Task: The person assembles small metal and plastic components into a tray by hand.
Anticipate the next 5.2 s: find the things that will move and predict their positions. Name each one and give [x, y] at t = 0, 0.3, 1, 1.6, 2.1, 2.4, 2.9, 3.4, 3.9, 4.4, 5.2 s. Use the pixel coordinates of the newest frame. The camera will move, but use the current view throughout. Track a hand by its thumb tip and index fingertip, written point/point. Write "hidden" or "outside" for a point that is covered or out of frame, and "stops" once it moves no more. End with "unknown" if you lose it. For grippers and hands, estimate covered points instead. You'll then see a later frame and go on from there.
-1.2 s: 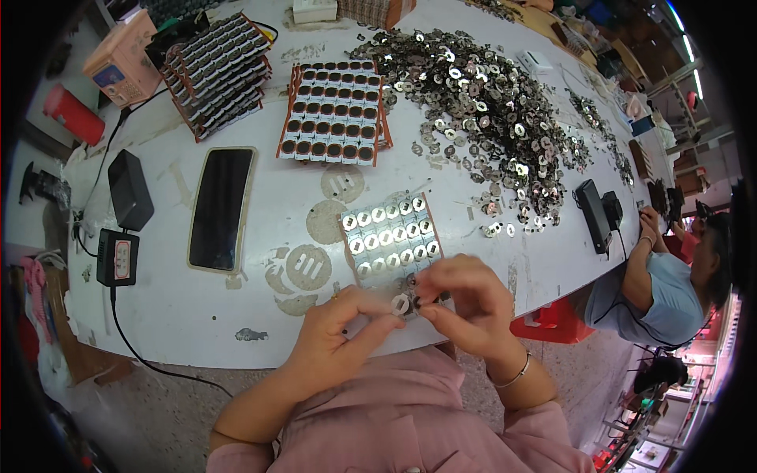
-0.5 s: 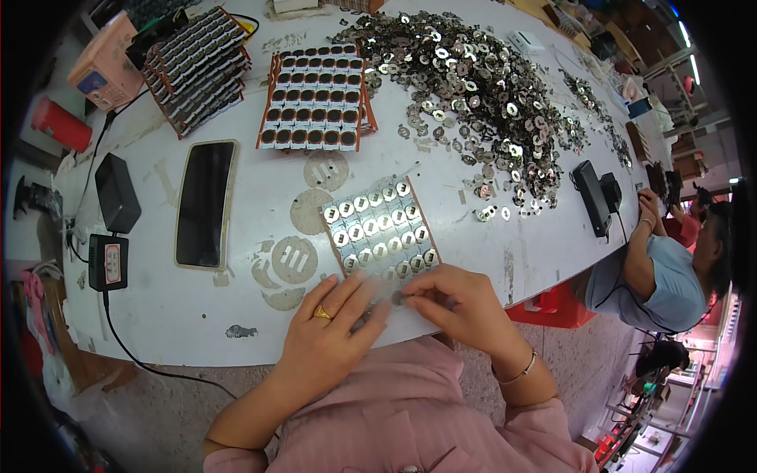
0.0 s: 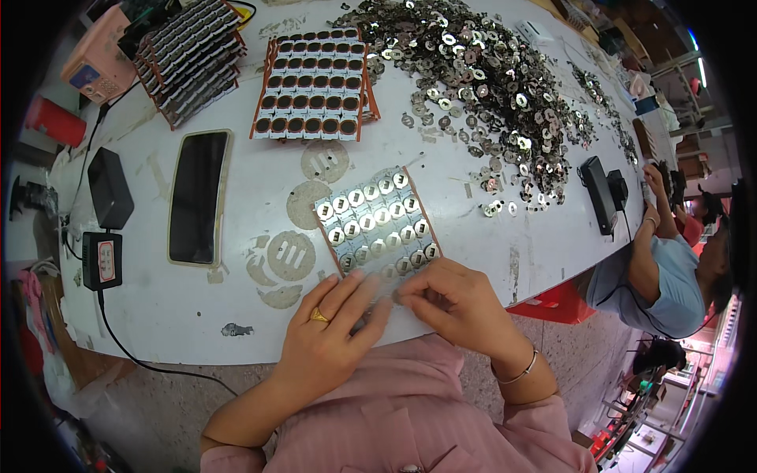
small oval metal plate: hidden hidden hidden hidden hidden hidden hidden [467, 223] [465, 234] [421, 285] [422, 286]
left hand: [370, 320]/[379, 309] [371, 320]/[380, 308] [368, 320]/[385, 305] [402, 301]/[398, 290] [391, 321]/[397, 298] [381, 316]/[391, 297] [382, 315]/[395, 298] [379, 314]/[400, 298] [380, 314]/[399, 298] [384, 314]/[402, 297] [382, 315]/[405, 297]
right hand: [408, 298]/[404, 290] [406, 299]/[405, 287] [467, 192]/[458, 171] [422, 289]/[410, 268] [426, 288]/[424, 279] [414, 297]/[413, 287] [424, 296]/[420, 282] [484, 231]/[481, 214] [473, 242]/[475, 229] [432, 290]/[428, 277] [470, 233]/[468, 209]

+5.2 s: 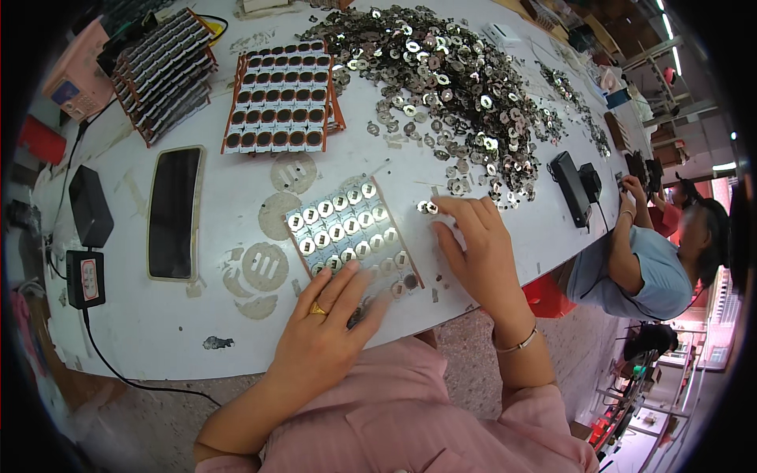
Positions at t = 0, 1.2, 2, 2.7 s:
shiny oval metal plate: [422, 207] [410, 278] [408, 284] [404, 284]
shiny oval metal plate: [432, 208] hidden hidden [423, 235]
left hand: [358, 321]/[379, 302] [379, 310]/[391, 289] [364, 320]/[389, 301] [365, 346]/[368, 306]
right hand: [439, 235]/[436, 211] [422, 279]/[417, 270] [414, 297]/[414, 286] [426, 252]/[431, 246]

